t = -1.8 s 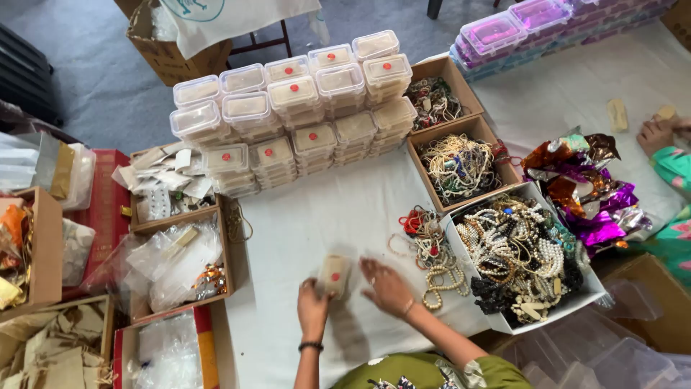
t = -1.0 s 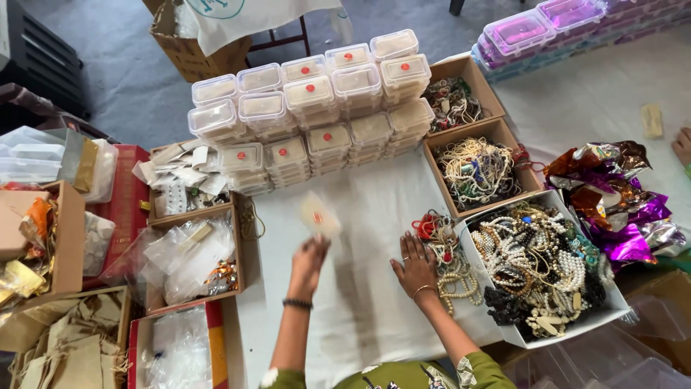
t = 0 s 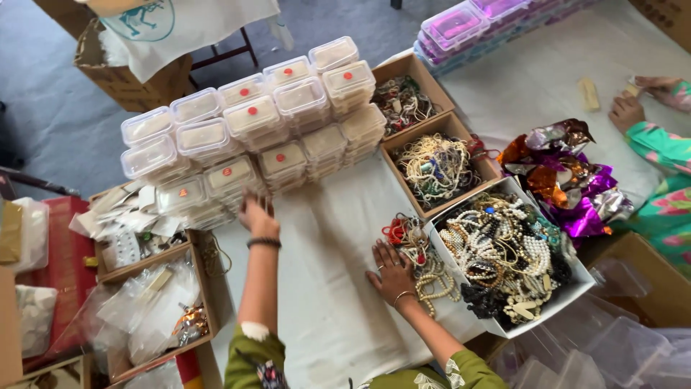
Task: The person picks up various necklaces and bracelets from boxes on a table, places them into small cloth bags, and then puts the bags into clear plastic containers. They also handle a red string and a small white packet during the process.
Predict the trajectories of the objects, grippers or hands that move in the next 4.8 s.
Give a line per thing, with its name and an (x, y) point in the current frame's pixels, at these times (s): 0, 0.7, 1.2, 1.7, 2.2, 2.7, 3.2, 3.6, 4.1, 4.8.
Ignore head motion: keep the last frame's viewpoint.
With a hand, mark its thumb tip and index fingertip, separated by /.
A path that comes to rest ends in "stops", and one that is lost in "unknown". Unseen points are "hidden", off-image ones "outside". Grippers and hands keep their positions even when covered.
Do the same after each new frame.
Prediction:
cream multi-strand bead necklace: (430, 158) (430, 158) (426, 167) (415, 167) (347, 249) (343, 256) (336, 276) (332, 283) (335, 283) (347, 267)
left hand: (244, 190)/(249, 196) (339, 322)/(351, 324) (338, 322)/(350, 324) (341, 315)/(354, 317) (343, 239)/(357, 224) (300, 270)/(308, 262) (280, 278)/(287, 274) (345, 296)/(336, 279) (292, 282)/(300, 279) (296, 287)/(299, 277)
right hand: (370, 271)/(377, 244) (432, 167)/(424, 154) (429, 175)/(430, 171) (440, 139)/(438, 130) (369, 251)/(372, 223) (380, 242)/(381, 235) (371, 263)/(374, 247) (347, 284)/(342, 274) (381, 244)/(367, 244) (398, 243)/(399, 234)

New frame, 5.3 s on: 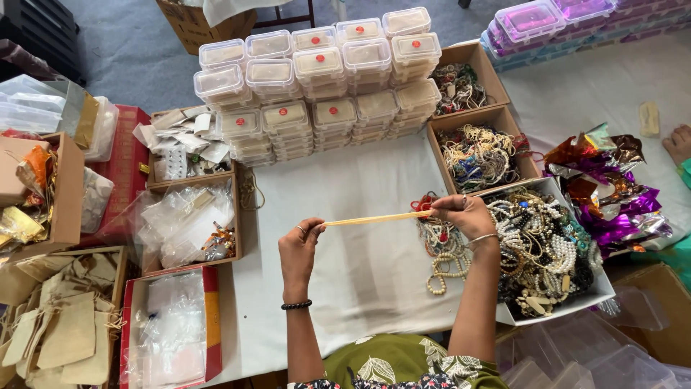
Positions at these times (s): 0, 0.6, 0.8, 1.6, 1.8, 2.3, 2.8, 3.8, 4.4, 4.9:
cream multi-strand bead necklace: (376, 218) (388, 211) (379, 221) (342, 235) (346, 232) (353, 224) (347, 262) (345, 237) (369, 212) (380, 221)
left hand: (323, 224)/(321, 220) (329, 218)/(317, 244) (347, 219)/(342, 234) (335, 233)/(335, 253) (321, 238)/(319, 263) (328, 245)/(367, 261) (336, 241)/(336, 242) (342, 219)/(358, 231) (351, 245)/(359, 238) (347, 252)/(349, 259)
right hand: (433, 212)/(434, 205) (444, 183)/(450, 181) (412, 207)/(419, 186) (346, 234)/(347, 233) (365, 219)/(364, 219) (353, 223)/(356, 220) (357, 272)/(358, 265) (349, 248)/(348, 246) (396, 189)/(398, 187) (417, 187)/(421, 184)

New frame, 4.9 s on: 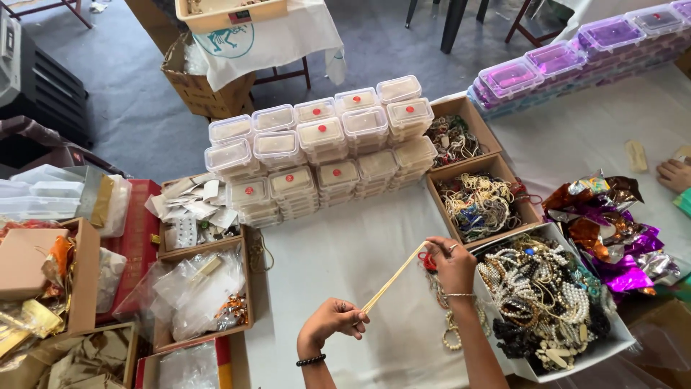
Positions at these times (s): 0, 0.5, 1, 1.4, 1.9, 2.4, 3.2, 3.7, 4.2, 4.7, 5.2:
cream multi-strand bead necklace: (393, 279) (359, 294) (380, 294) (341, 286) (373, 301) (362, 291) (359, 282) (377, 292) (380, 303) (386, 309) (383, 311)
left hand: (361, 313)/(364, 321) (339, 281)/(348, 279) (366, 308)/(375, 315) (329, 286)/(341, 281) (366, 298)/(378, 305) (357, 289)/(365, 291) (352, 283)/(363, 280) (377, 289)/(386, 298) (380, 309)/(386, 310) (383, 313)/(383, 316) (385, 312)/(387, 316)
right hand: (428, 242)/(431, 238) (383, 312)/(383, 308) (396, 283)/(393, 286) (363, 297)/(362, 297) (375, 290)/(373, 287) (369, 302)/(365, 297) (367, 299)/(365, 289) (377, 285)/(380, 281) (377, 296)/(372, 301) (381, 307)/(376, 303) (380, 314)/(375, 306)

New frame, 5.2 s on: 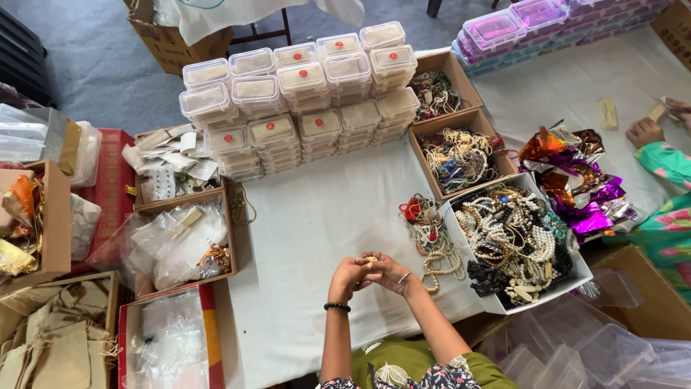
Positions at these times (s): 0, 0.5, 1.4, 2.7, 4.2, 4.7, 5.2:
cream multi-strand bead necklace: (369, 261) (371, 261) (342, 254) hidden hidden hidden hidden
beige cloth drawstring pouch: (60, 356) (60, 356) (60, 356) (60, 356) (60, 356) (62, 348) (196, 296)
left hand: (372, 262)/(373, 266) (364, 247)/(361, 251) (341, 241)/(352, 236) (342, 239)/(335, 223) (110, 316)/(93, 320) (94, 332)/(86, 337) unknown
right hand: (367, 264)/(362, 257) (367, 250)/(363, 246) (346, 254)/(342, 243) (347, 229)/(335, 217) (383, 262)/(393, 270) (383, 267)/(392, 276) (378, 265)/(387, 274)

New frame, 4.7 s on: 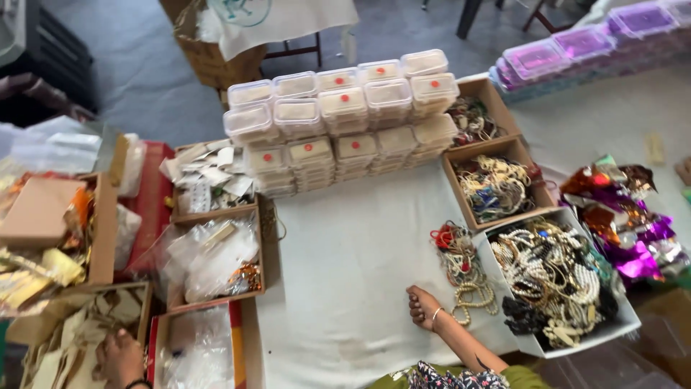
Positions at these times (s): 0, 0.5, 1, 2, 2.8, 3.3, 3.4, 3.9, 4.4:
beige cloth drawstring pouch: (99, 351) (223, 308) (326, 272) (365, 271) (395, 279) (483, 230) (384, 279) (379, 259) (383, 253)
right hand: (408, 287)/(418, 297) (403, 284)/(412, 295) (404, 285)/(413, 296) (378, 259)/(369, 262) (392, 268)/(397, 261) (446, 236)/(439, 227) (400, 256)/(403, 256) (400, 260)/(394, 257) (419, 278)/(411, 268)

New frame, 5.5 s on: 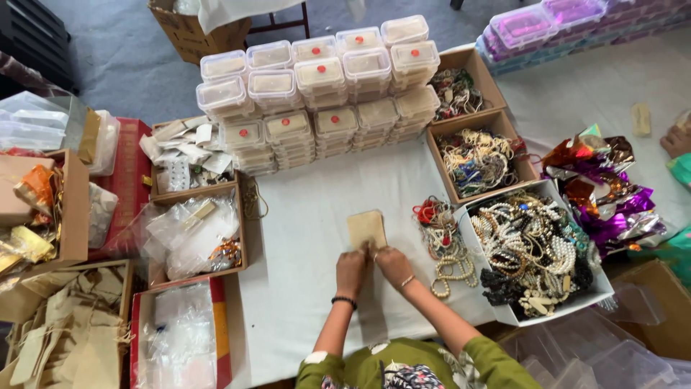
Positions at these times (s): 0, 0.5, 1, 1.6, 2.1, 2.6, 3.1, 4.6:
beige cloth drawstring pouch: (367, 230) (367, 222) (367, 225) (376, 241) (375, 243) (375, 222) (377, 221) (400, 237)
left hand: (367, 256)/(365, 244) (362, 239)/(362, 217) (362, 248)/(361, 240) (362, 238)/(359, 239) (361, 250)/(353, 245) (331, 267)/(328, 260) (265, 363)/(263, 358) unknown
right hand: (377, 255)/(373, 253) (377, 237)/(374, 232) (382, 241)/(379, 237) (383, 230)/(392, 227) (383, 229)/(387, 226) (383, 223)/(381, 217) (384, 226)/(380, 217) (406, 239)/(409, 234)

